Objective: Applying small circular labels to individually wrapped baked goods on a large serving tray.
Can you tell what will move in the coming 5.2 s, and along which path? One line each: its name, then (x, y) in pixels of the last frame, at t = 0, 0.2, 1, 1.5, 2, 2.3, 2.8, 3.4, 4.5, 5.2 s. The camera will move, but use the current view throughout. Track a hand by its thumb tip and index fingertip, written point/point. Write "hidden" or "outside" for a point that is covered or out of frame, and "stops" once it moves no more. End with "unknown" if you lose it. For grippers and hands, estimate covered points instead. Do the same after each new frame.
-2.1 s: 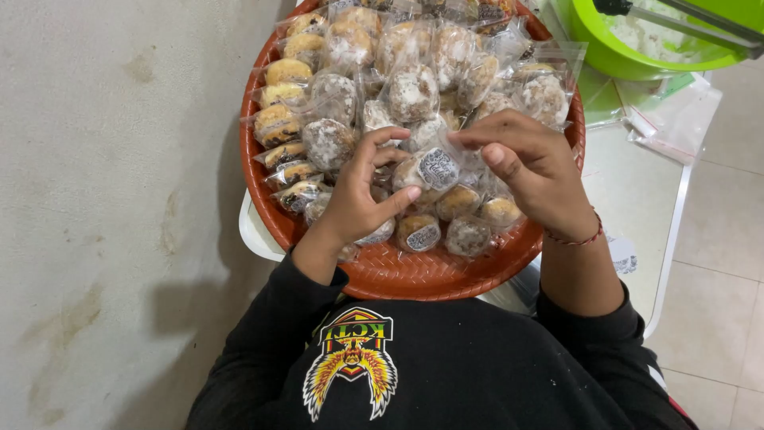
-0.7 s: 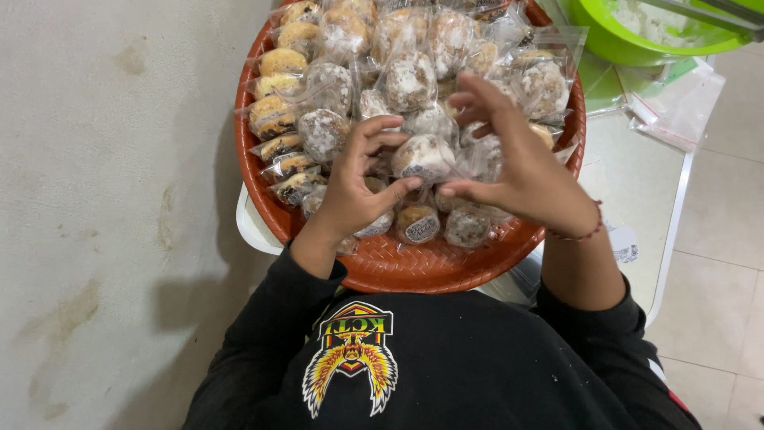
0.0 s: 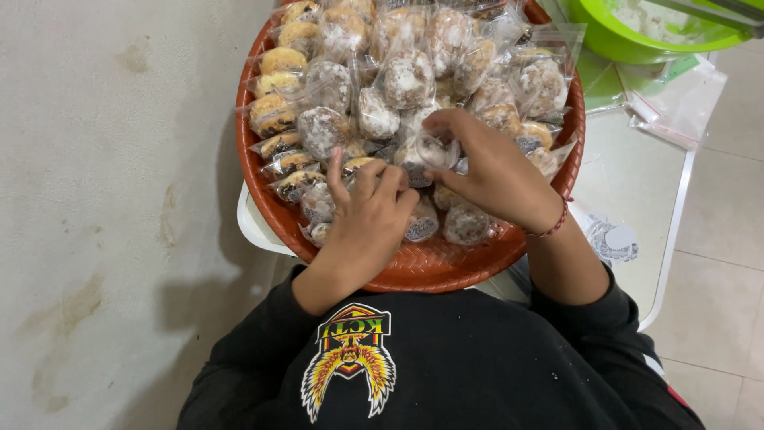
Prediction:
wrapped powdered doughnut: (420, 156) (421, 168) (419, 186) stops
wrapped powdered doughnut: (468, 225) (468, 225) (468, 225) (468, 225) (468, 225) (468, 225) (468, 225) (468, 225) (462, 175) (445, 148)
pile of round labels: (614, 241) (614, 241) (614, 241) (614, 241) (614, 241) (614, 241) (614, 241) (586, 241) (597, 255) (594, 255)
left hand: (402, 216)/(405, 208) (412, 203)/(414, 218) (417, 199)/(415, 217) (419, 207)/(422, 228) (402, 202)/(418, 209) (412, 222)/(425, 211) (410, 227)/(387, 218) (421, 210)/(403, 198) (462, 162)/(478, 159) (440, 133)/(441, 131)
right hand: (430, 176)/(428, 123) (432, 183)/(422, 142) (441, 200)/(419, 160) (432, 264)/(432, 256) (434, 253)/(432, 250) (448, 266)/(432, 252) (617, 224)/(609, 206) (562, 229)/(583, 197) (605, 262)/(628, 241) (554, 304)/(600, 236)

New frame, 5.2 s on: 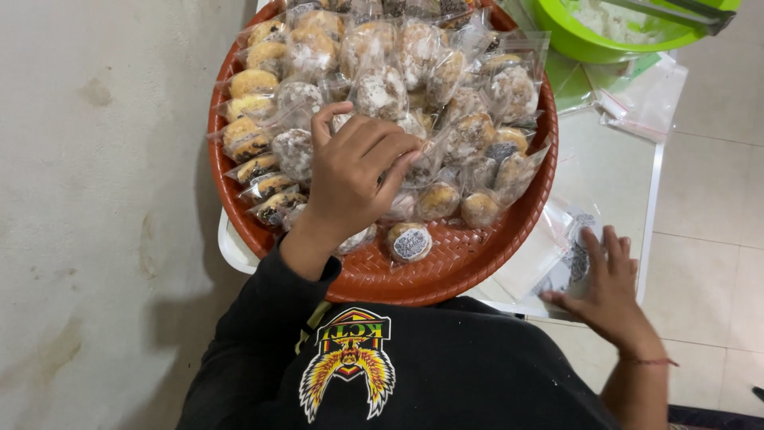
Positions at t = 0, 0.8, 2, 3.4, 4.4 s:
wrapped powdered doughnut: (423, 164) (418, 163) (450, 146) (479, 129) (454, 125)
pile of round labels: (578, 253) (577, 136) (634, 152) stops
round printed label: hidden hidden (575, 120) hidden (542, 110)
left hand: (416, 148)/(417, 147) (409, 147)/(410, 143) (448, 124)/(449, 122) (463, 164)/(430, 71) (456, 157)/(456, 103)
right hand: (545, 301)/(583, 231) (587, 168)/(593, 122) (596, 98)/(581, 105) (494, 145)/(504, 117) (555, 102)/(558, 75)

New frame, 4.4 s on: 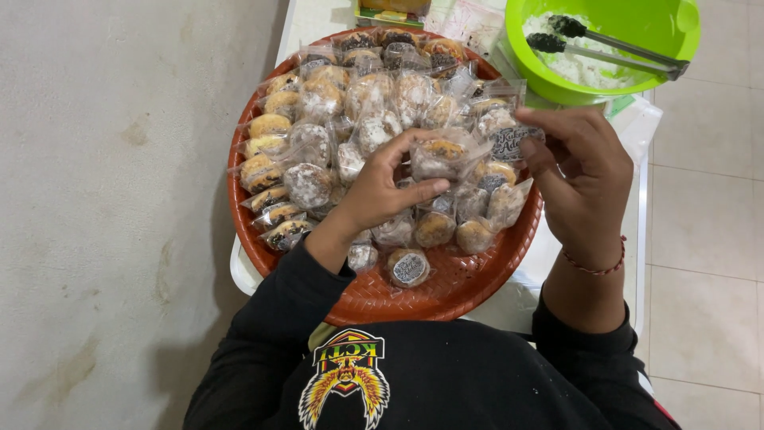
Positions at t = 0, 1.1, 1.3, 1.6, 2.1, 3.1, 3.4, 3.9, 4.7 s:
wrapped powdered doughnut: (442, 158) (444, 174) (441, 176) (439, 175) (437, 177) (438, 176) (438, 174) (436, 175) (420, 148)
round printed label: (514, 143) (492, 152) (483, 151) (472, 153) (463, 161) (448, 175) (445, 178) (446, 192) (435, 165)
left hand: (444, 185)/(443, 139) (454, 201)/(453, 160) (449, 200)/(450, 170) (434, 198)/(435, 170) (436, 195)/(437, 174) (435, 190)/(437, 168) (431, 189)/(432, 168) (438, 189)/(441, 171) (429, 165)/(418, 133)
right hand: (526, 137)/(525, 114) (503, 144)/(513, 137) (497, 151)/(504, 136) (487, 154)/(500, 139) (473, 161)/(483, 145) (487, 152)/(460, 152) (479, 155)/(457, 153) (471, 169)/(454, 170) (474, 164)/(480, 119)

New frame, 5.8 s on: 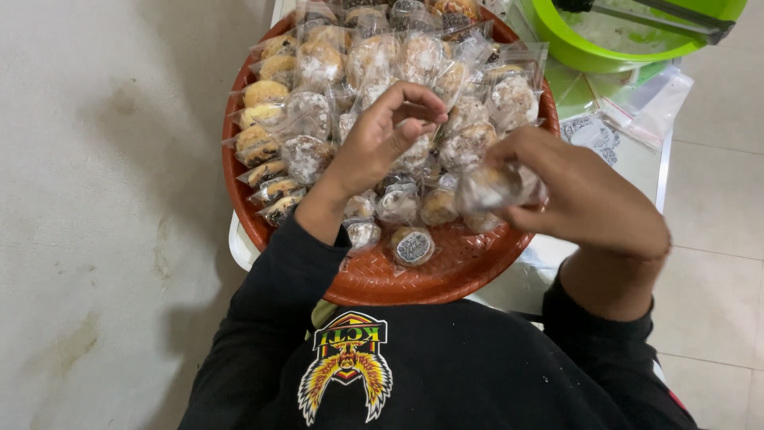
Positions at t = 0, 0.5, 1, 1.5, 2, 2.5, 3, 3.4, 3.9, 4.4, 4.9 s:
wrapped powdered doughnut: (489, 188) (462, 243) (451, 240) (457, 238) stops
wrapped golden doughnut: (439, 205) (439, 205) (439, 205) (442, 203) (445, 171) (473, 178) (471, 178) (448, 133) (434, 121) stops
left hand: (420, 127)/(437, 111) (431, 129)/(436, 109) (453, 188)/(453, 164) (440, 190)/(438, 187) (448, 166)/(457, 163) (448, 188)/(459, 178) (475, 208)/(484, 153) (453, 155)/(445, 119) (445, 144)/(436, 106) stops
right hand: (503, 204)/(491, 172) (476, 241)/(470, 235) (473, 246)/(462, 231) (507, 182)/(512, 172) (471, 185)/(478, 143) (456, 198)/(471, 164) (458, 200)/(480, 161) (627, 119)/(626, 122) (586, 174)/(604, 159) (605, 165)/(607, 169) (654, 124)/(666, 131)

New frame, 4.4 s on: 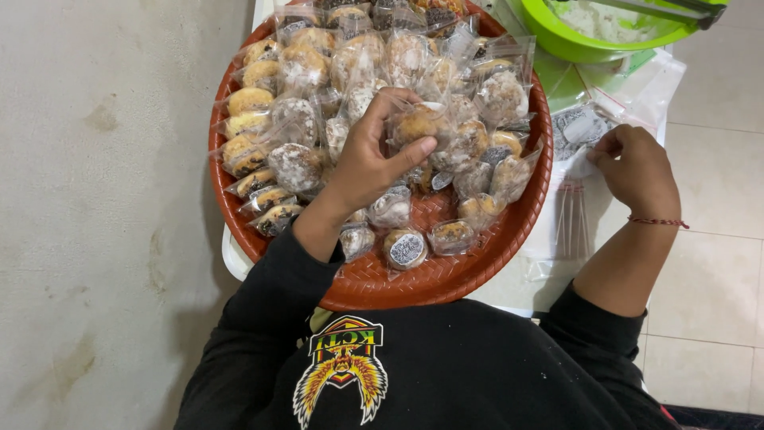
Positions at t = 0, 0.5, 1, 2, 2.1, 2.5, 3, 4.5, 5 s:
wrapped golden doughnut: (419, 125) (421, 128) (424, 136) (437, 161) (436, 161) (437, 164) (439, 162) (441, 165) (442, 169)
round printed label: hidden (622, 122) (560, 111) (493, 120) (489, 120) (484, 132) (466, 144) (458, 164) (447, 175)
left hand: (431, 143)/(421, 108) (433, 148)/(422, 112) (436, 153)/(430, 123) (444, 182)/(448, 146) (444, 183)/(449, 147) (447, 186)/(457, 149) (446, 184)/(451, 143) stops
right hand: (597, 153)/(600, 157) (645, 110)/(658, 117) (575, 149)/(591, 121) (509, 119)/(499, 110) (505, 121)/(493, 110) (508, 123)/(489, 115) (490, 140)/(476, 136) (474, 152)/(475, 150) (492, 146)/(468, 165)

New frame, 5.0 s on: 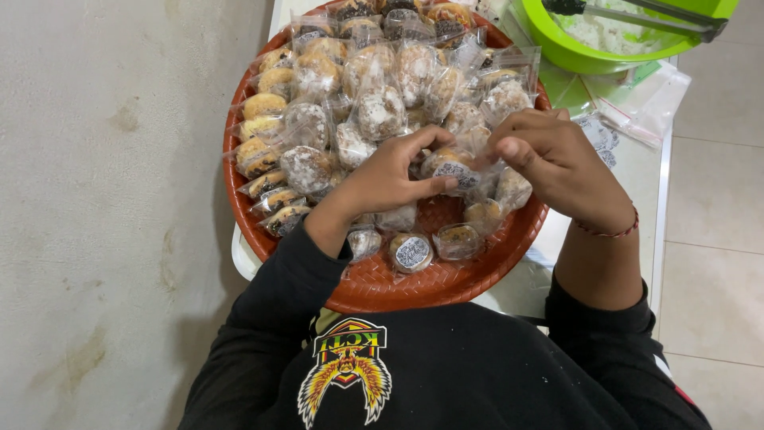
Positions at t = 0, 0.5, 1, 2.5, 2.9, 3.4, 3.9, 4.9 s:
wrapped golden doughnut: (450, 168) (447, 167) (451, 166) (440, 206) stops
left hand: (456, 184)/(458, 151) (453, 181)/(453, 145) (453, 181)/(454, 149) (390, 113)/(399, 120) (382, 115)/(388, 118) (380, 115)/(386, 118) (381, 119)/(388, 124) (528, 418)/(621, 352)
right hand: (499, 146)/(475, 166) (499, 152)/(466, 163) (485, 187)/(478, 115) (455, 222)/(445, 192) (513, 168)/(534, 163) (545, 143)/(576, 160) (549, 147)/(577, 161) (533, 156)/(547, 152)

